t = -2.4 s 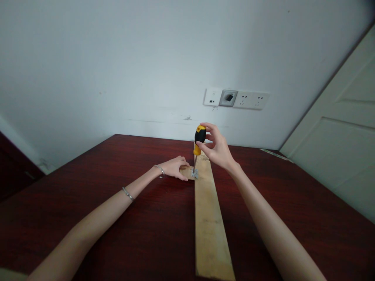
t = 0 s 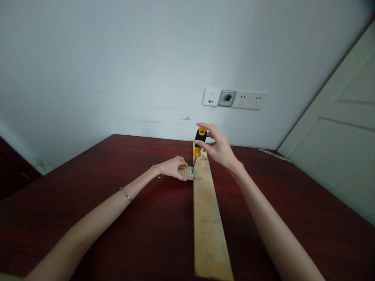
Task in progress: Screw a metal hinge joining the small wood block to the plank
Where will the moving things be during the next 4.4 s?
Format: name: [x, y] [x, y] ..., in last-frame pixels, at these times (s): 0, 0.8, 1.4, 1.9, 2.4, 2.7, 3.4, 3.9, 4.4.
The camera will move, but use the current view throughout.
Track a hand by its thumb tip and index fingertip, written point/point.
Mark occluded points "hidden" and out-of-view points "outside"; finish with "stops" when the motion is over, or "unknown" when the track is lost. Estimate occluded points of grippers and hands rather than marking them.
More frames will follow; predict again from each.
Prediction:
right hand: [198, 142]/[196, 125] [199, 143]/[194, 127] [198, 144]/[194, 125] [197, 143]/[193, 129] [199, 144]/[192, 128] [194, 144]/[193, 130] stops

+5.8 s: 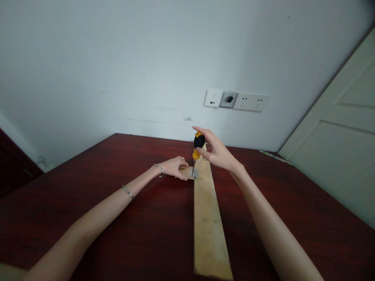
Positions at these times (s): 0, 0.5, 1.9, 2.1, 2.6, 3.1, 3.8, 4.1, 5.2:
yellow and black screwdriver: [197, 151] [197, 150] [197, 152] [197, 152] [197, 152] [196, 153] [196, 154] [196, 154] [206, 145]
right hand: [198, 149]/[192, 128] [198, 147]/[193, 131] [197, 147]/[192, 131] [198, 145]/[193, 131] [197, 145]/[193, 132] [196, 148]/[193, 132] [195, 149]/[192, 133] [191, 151]/[192, 134] [205, 139]/[208, 124]

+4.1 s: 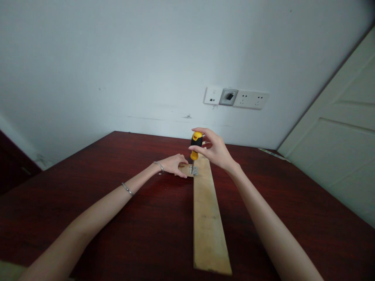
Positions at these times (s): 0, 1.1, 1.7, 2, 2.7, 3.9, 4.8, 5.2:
yellow and black screwdriver: [195, 151] [206, 143] [204, 144] [205, 144] [219, 157] [214, 158] [216, 156] [216, 140]
left hand: [186, 178]/[189, 167] [186, 179]/[188, 167] [186, 179]/[188, 167] [185, 179]/[189, 167] [188, 164]/[190, 161] [198, 155]/[194, 158] [199, 154]/[196, 152] [198, 154]/[194, 151]
right hand: [191, 148]/[192, 132] [205, 137]/[208, 121] [204, 138]/[205, 124] [205, 137]/[207, 124] [218, 140]/[217, 144] [211, 142]/[209, 145] [213, 139]/[212, 142] [223, 122]/[224, 118]

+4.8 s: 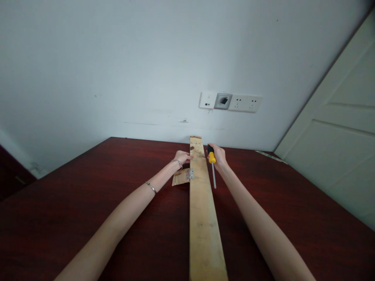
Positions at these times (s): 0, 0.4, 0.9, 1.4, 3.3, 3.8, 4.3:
yellow and black screwdriver: [212, 161] [212, 145] [203, 142] [200, 144] [195, 148] stops
right hand: [209, 143]/[209, 146] [217, 127]/[218, 122] [207, 131]/[211, 118] [202, 135]/[205, 120] [196, 141]/[193, 128] stops

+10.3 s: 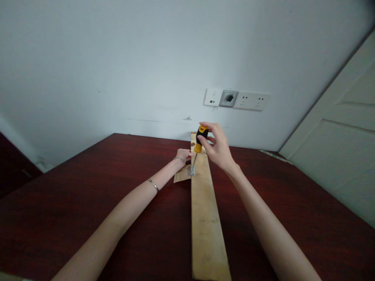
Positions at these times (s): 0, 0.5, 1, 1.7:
yellow and black screwdriver: [199, 145] [197, 145] [199, 145] [210, 133]
right hand: [201, 137]/[199, 125] [198, 142]/[195, 125] [197, 142]/[195, 125] [208, 133]/[220, 108]

